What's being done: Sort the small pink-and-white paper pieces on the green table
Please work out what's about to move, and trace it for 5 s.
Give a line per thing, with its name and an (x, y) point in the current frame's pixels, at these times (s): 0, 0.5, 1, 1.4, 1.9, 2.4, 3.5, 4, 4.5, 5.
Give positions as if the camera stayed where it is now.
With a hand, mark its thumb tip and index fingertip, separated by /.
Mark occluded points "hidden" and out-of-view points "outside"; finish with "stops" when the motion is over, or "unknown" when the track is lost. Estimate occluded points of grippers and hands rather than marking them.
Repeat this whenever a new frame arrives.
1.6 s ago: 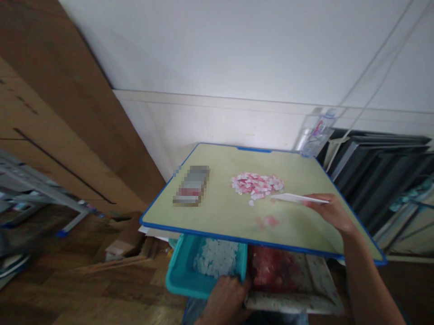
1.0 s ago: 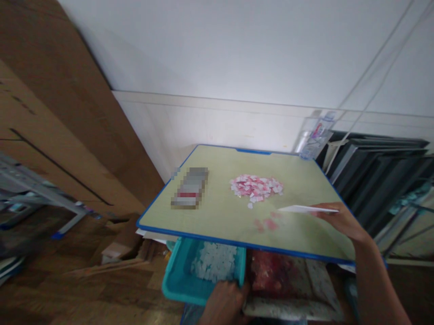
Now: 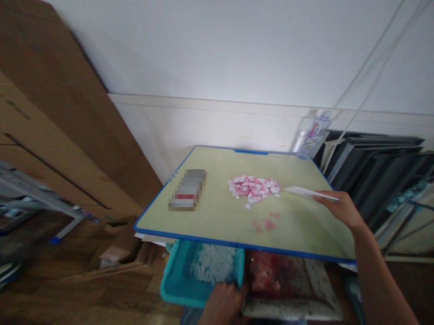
white plastic scraper: (311, 193) (313, 198) (302, 187) (311, 208) (305, 205) (310, 204) (309, 208) (309, 201) (302, 201) (291, 194)
right hand: (315, 199)/(311, 197) (317, 200)/(311, 199) (306, 193)/(302, 192) (317, 214)/(311, 212) (310, 210)/(305, 208) (313, 208)/(307, 206) (314, 212)/(309, 210) (313, 208)/(309, 206) (308, 209)/(304, 208) (295, 198)/(290, 198)

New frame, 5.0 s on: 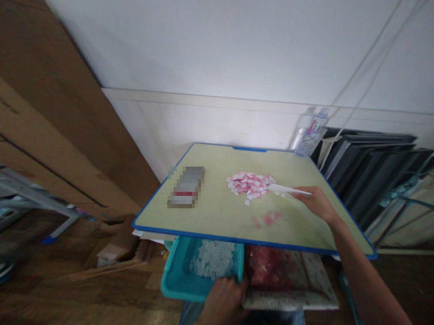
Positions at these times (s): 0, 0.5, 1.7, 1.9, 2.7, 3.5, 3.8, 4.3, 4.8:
white plastic scraper: (289, 190) (298, 208) (290, 209) (287, 195) (286, 200) (280, 191) (283, 199) (280, 193) (299, 208)
right hand: (293, 194)/(289, 194) (302, 211)/(294, 210) (296, 211)/(291, 210) (293, 202)/(288, 201) (291, 204)/(285, 201) (284, 195)/(279, 192) (288, 204)/(282, 202) (287, 198)/(282, 196) (303, 212)/(297, 210)

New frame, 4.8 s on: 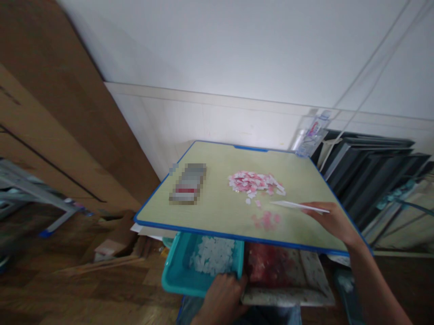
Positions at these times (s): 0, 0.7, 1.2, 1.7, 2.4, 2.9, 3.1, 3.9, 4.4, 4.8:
white plastic scraper: (299, 207) (286, 198) (292, 195) (297, 202) (293, 198) (296, 196) (297, 195) (287, 197) (288, 204) (289, 202)
right hand: (303, 211)/(297, 209) (291, 203)/(285, 200) (297, 201)/(293, 201) (300, 206)/(296, 206) (297, 204)/(292, 203) (302, 203)/(298, 203) (301, 202)/(298, 202) (288, 200)/(281, 199) (293, 208)/(285, 206) (293, 207)/(287, 205)

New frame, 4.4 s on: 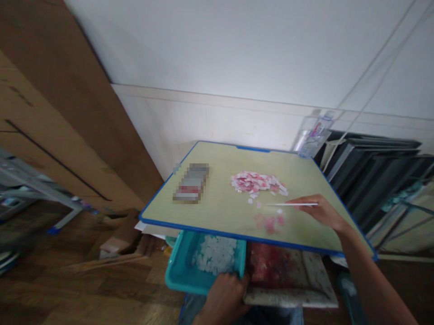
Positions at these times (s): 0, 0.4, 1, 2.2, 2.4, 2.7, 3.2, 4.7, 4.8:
white plastic scraper: (292, 205) (292, 203) (272, 208) (307, 205) (304, 202) (306, 207) (277, 207) (286, 224) (286, 225)
small bunch of pink paper pieces: (271, 222) (271, 222) (271, 222) (271, 222) (271, 222) (271, 222) (287, 233) (302, 254) (307, 255)
right hand: (296, 209)/(288, 207) (296, 208)/(290, 206) (279, 209)/(272, 207) (312, 209)/(309, 212) (312, 209)/(311, 211) (313, 213)/(316, 217) (288, 211)/(285, 209) (297, 230)/(298, 230) (297, 231)/(298, 231)

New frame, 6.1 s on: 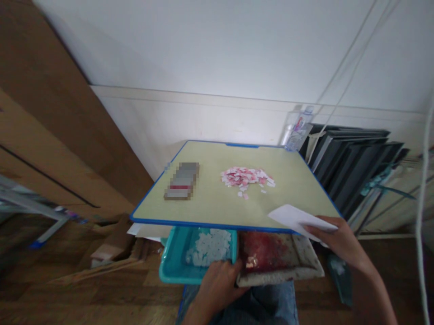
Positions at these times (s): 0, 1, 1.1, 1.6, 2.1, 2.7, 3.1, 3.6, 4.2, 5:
white plastic scraper: (300, 221) (280, 192) (286, 189) (261, 208) (271, 194) (273, 196) (276, 209) (287, 219) (287, 226) (273, 213)
left hand: (245, 286)/(241, 270) (244, 290)/(240, 273) (243, 290)/(239, 274) (243, 290)/(240, 274) (244, 290)/(239, 276) (243, 290)/(241, 274) (244, 288)/(240, 275) (244, 287)/(240, 275) (244, 289)/(240, 274) (242, 296)/(241, 275)
right hand: (305, 228)/(302, 227) (285, 195)/(286, 200) (289, 192)/(291, 198) (266, 212)/(262, 215) (276, 197)/(273, 198) (279, 198)/(283, 199) (282, 211)/(288, 213) (292, 224)/(294, 229) (291, 229)/(294, 229) (272, 214)/(276, 218)

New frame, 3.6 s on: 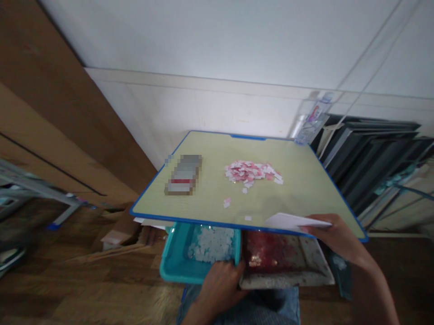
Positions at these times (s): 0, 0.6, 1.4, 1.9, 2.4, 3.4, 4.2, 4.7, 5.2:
white plastic scraper: (296, 222) (296, 231) (281, 215) (253, 218) (255, 202) (255, 204) (258, 205) (248, 214) (244, 219)
stained white tray: (285, 259) (283, 262) (281, 262) (277, 265) stops
right hand: (303, 228)/(303, 233) (302, 235)/(304, 234) (281, 216)/(285, 221) (259, 220)/(264, 225) (258, 203)/(261, 207) (259, 205)/(262, 208) (261, 206)/(263, 210) (253, 215)/(256, 221) (250, 219)/(253, 224)

